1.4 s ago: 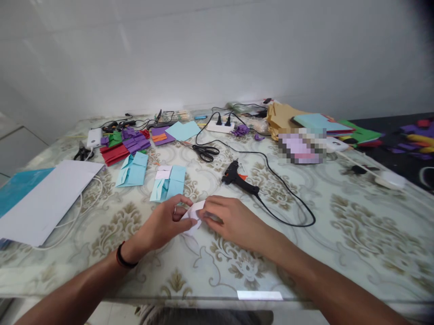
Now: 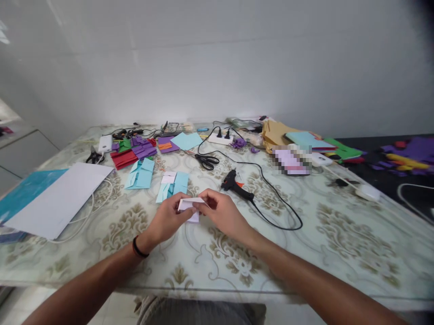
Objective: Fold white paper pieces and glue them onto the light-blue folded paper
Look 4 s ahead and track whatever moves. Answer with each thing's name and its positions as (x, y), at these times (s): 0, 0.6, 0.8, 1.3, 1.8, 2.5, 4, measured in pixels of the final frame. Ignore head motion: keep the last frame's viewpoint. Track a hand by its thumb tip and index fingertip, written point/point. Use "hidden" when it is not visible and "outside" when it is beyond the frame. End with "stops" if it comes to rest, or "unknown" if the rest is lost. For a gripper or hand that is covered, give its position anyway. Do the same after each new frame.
left hand: (196, 206)/(195, 205) (196, 204)/(197, 210) (192, 202)/(193, 197) (184, 202)/(185, 201) (194, 200)/(188, 197) (191, 197)/(192, 202) (192, 200)/(191, 209)
right hand: (195, 203)/(197, 205) (202, 206)/(195, 199) (206, 206)/(200, 197) (214, 205)/(203, 198) (202, 198)/(199, 191) (200, 199)/(201, 204) (201, 201)/(203, 206)

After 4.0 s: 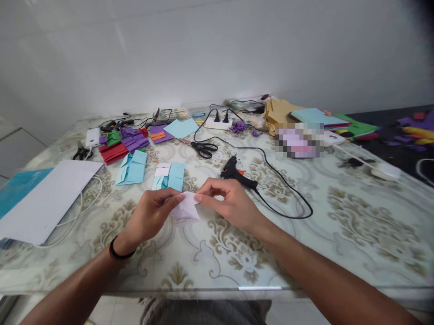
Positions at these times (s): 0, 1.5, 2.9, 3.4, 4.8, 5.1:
white folded paper piece: (186, 206) (195, 214) (196, 209) (199, 213) (202, 210) (203, 206)
right hand: (195, 196)/(198, 201) (192, 203)/(193, 207) (191, 206)/(195, 210) (190, 207)/(191, 211) (191, 203)/(195, 208) (194, 198)/(198, 202)

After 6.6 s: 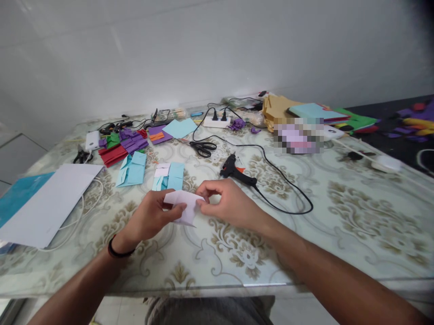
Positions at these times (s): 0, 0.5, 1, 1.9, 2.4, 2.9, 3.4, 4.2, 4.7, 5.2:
white folded paper piece: (184, 205) (186, 201) (188, 203) (185, 199) (186, 205) (192, 211) (188, 211) (185, 198) stops
left hand: (186, 206)/(182, 210) (188, 200)/(186, 205) (190, 205)/(190, 210) (187, 200)/(180, 192) (189, 203)/(182, 186) (194, 210)/(194, 200) (189, 209)/(187, 190) (187, 199)/(175, 177) (183, 197)/(185, 196) (186, 198)/(185, 198)
right hand: (199, 203)/(200, 204) (194, 202)/(199, 204) (194, 203)/(196, 204) (191, 206)/(194, 206) (192, 201)/(191, 188) (194, 190)/(194, 195) (192, 203)/(190, 194) (192, 197)/(192, 192) (195, 195)/(191, 195) (193, 195)/(192, 202)

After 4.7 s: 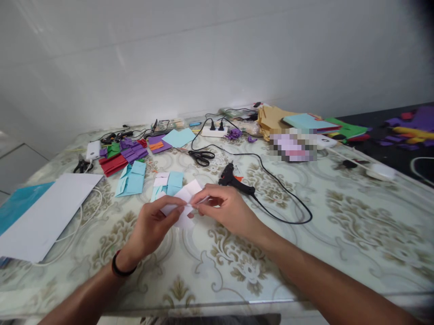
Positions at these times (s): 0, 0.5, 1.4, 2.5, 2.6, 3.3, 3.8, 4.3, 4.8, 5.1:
left hand: (182, 207)/(184, 206) (185, 209)/(184, 208) (185, 207)/(182, 218) (188, 208)/(183, 220) (186, 206)/(184, 219) (184, 210)/(189, 213) (182, 208)/(188, 214) (184, 211)/(183, 227) (184, 210)/(182, 228) (185, 211)/(183, 224)
right hand: (194, 206)/(190, 205) (192, 206)/(191, 212) (188, 203)/(191, 200) (190, 199)/(193, 197) (189, 202)/(194, 194) (194, 206)/(197, 187) (191, 210)/(187, 209) (189, 203)/(191, 200) (192, 206)/(189, 206) (193, 206)/(183, 195)

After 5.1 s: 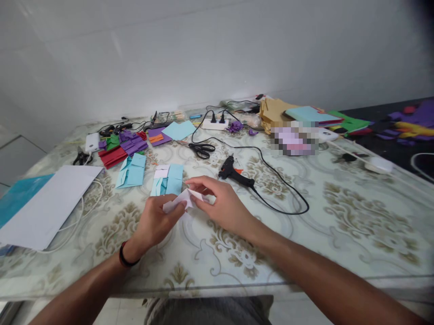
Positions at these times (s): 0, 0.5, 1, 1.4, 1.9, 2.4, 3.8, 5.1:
left hand: (186, 201)/(184, 214) (182, 197)/(175, 185) (182, 204)/(181, 188) (185, 200)/(182, 194) (184, 203)/(184, 200) (180, 204)/(183, 200) (174, 194)/(176, 192) (174, 187)/(174, 192)
right hand: (193, 197)/(184, 185) (198, 197)/(184, 188) (194, 192)/(191, 196) (193, 198)/(191, 196) (195, 201)/(188, 199) (190, 201)/(185, 200) (200, 196)/(189, 189) (192, 200)/(188, 180)

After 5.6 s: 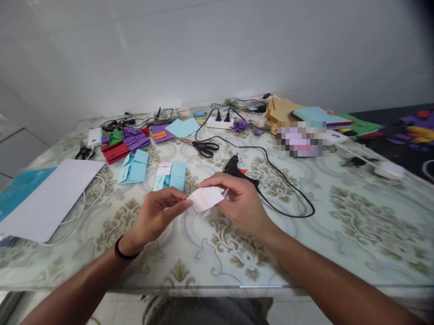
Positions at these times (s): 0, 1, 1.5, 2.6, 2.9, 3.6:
white folded paper piece: (205, 199) (203, 208) (201, 213) (198, 210) (195, 206) (194, 201)
left hand: (191, 202)/(190, 205) (194, 207)/(199, 207) (194, 208)/(196, 212) (197, 209)/(198, 211) (191, 201)/(191, 202) (187, 195)/(185, 198)
right hand: (204, 193)/(197, 189) (200, 196)/(197, 202) (201, 201)/(199, 207) (199, 201)/(199, 202) (204, 196)/(191, 192) (197, 191)/(197, 190)

